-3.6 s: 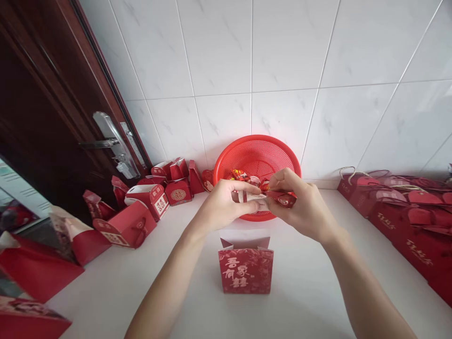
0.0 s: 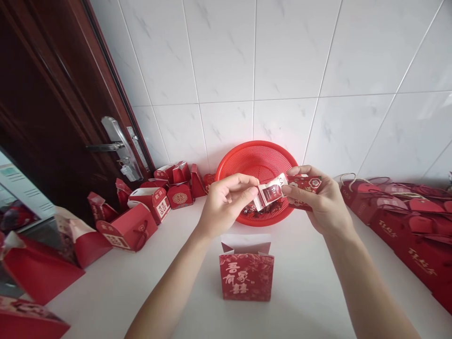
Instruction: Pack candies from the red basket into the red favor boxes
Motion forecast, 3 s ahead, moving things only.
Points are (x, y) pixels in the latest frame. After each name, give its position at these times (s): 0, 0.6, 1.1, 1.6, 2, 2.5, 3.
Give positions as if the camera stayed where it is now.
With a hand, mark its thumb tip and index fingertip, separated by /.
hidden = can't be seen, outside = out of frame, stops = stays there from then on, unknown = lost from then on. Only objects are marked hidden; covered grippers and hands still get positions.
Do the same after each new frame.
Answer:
white and red candy packet: (271, 192) (274, 196) (269, 203) (265, 190) (260, 186) (262, 187) (264, 192)
dark red patterned candy packet: (304, 188) (305, 187) (297, 190) (291, 192) (285, 195) (282, 195) (280, 198)
left hand: (260, 189)/(259, 188) (264, 200)/(265, 194) (271, 201)/(276, 201) (264, 189)/(263, 203) (258, 184)/(254, 201) (261, 187)/(255, 204) (267, 193)/(265, 204)
right hand: (282, 187)/(291, 177) (284, 184)/(292, 175) (278, 190)/(283, 180) (284, 176)/(280, 178) (280, 179)/(274, 181) (275, 176)/(274, 188) (270, 179)/(270, 187)

